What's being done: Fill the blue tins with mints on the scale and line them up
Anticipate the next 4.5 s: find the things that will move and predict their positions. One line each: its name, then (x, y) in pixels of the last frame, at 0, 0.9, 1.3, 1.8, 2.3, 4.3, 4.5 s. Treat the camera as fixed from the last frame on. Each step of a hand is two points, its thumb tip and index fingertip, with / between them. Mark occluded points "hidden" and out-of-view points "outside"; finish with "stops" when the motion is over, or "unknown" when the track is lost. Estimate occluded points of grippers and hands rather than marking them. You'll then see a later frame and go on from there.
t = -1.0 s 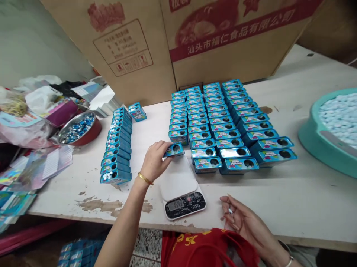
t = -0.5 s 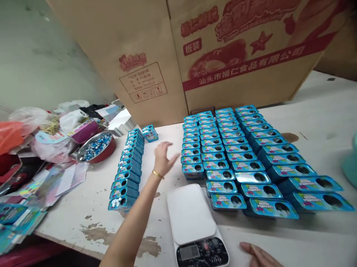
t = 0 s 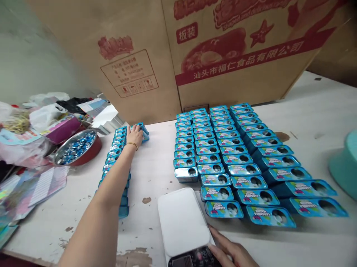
blue mint tin: (138, 131) (156, 224) (156, 224) (156, 224) (153, 222) (188, 185) (188, 185)
blue mint tin: (144, 131) (144, 131) (144, 131) (144, 131) (144, 131) (137, 134) (137, 148)
left hand: (147, 135)/(145, 130) (132, 247)/(130, 237) (139, 257)/(138, 250) (129, 259)/(130, 249) (136, 252)/(136, 236) (139, 135)/(137, 130) (136, 150)/(134, 143)

